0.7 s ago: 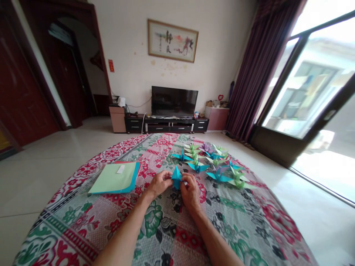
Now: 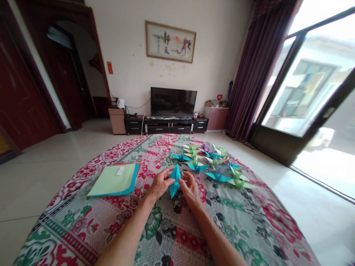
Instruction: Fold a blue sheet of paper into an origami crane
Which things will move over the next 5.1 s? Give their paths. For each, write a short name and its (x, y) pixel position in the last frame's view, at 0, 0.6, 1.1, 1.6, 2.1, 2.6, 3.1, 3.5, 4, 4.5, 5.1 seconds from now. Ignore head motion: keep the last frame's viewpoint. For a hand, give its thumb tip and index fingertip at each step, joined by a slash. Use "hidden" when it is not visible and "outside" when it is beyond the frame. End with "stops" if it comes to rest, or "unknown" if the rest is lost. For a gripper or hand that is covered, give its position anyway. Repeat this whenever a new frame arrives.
left hand: (176, 180)/(175, 169) (177, 183)/(178, 170) (176, 183)/(178, 169) (175, 183)/(179, 172) (177, 185)/(180, 178) (173, 181)/(179, 176) (174, 180)/(177, 176) (174, 177)/(178, 174) (175, 184)/(176, 169) (170, 184)/(175, 177) (172, 183)/(175, 184)
right hand: (181, 180)/(183, 173) (179, 183)/(179, 171) (178, 183)/(179, 171) (179, 183)/(177, 177) (186, 178)/(185, 175) (180, 180)/(180, 171) (180, 182)/(181, 172) (177, 183)/(175, 183) (180, 179)/(184, 171) (184, 180)/(182, 177) (178, 185)/(176, 186)

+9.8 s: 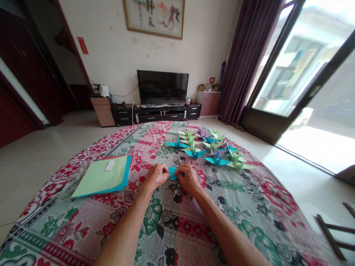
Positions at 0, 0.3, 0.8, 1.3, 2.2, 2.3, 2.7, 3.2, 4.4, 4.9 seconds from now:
left hand: (167, 175)/(168, 174) (167, 175)/(168, 174) (163, 175)/(168, 173) (169, 174)/(168, 174) (164, 174)/(168, 172) (162, 174)/(168, 172) (166, 172)/(171, 170) (163, 162)/(164, 163) (167, 172)/(171, 172) (166, 173)/(171, 175)

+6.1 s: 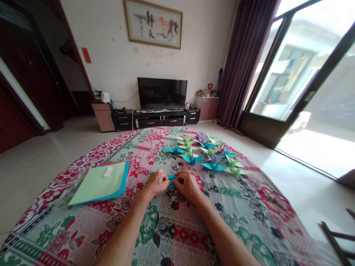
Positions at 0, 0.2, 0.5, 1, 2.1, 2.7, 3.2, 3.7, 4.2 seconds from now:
left hand: (167, 180)/(167, 185) (167, 180)/(167, 183) (169, 182)/(171, 180) (169, 182)/(170, 180) (168, 182)/(170, 180) (168, 182)/(170, 179) (163, 178)/(167, 176) stops
right hand: (176, 180)/(175, 184) (176, 182)/(176, 183) (179, 181)/(175, 180) (187, 183)/(180, 183) (181, 182)/(176, 179) (175, 180)/(175, 183) stops

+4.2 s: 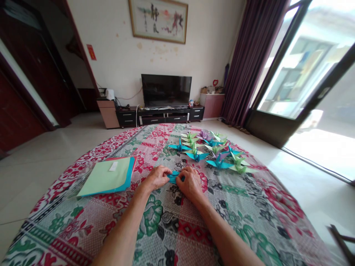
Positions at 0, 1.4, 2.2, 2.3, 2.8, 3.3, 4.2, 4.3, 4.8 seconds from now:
left hand: (166, 179)/(171, 174) (164, 176)/(171, 170) (171, 179)/(173, 175) (169, 179)/(173, 175) (168, 173)/(172, 170) (171, 173)/(173, 173) (173, 181)/(176, 180) (173, 181)/(175, 182) (172, 176)/(173, 182)
right hand: (180, 176)/(180, 179) (179, 178)/(177, 171) (179, 178)/(176, 174) (178, 178)/(176, 174) (179, 177)/(178, 173) (179, 175)/(177, 171) (184, 184)/(179, 181) (182, 184)/(180, 182) (182, 177)/(180, 181)

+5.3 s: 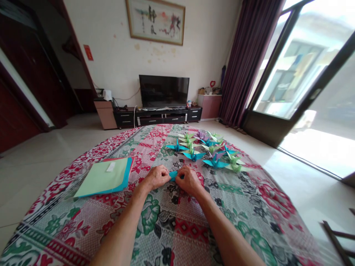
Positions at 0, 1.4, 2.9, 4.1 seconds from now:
left hand: (168, 177)/(168, 181) (167, 177)/(167, 180) (172, 178)/(173, 180) (163, 178)/(173, 176)
right hand: (179, 177)/(178, 180) (181, 176)/(181, 181) (178, 177)/(177, 180) (180, 171)/(177, 166)

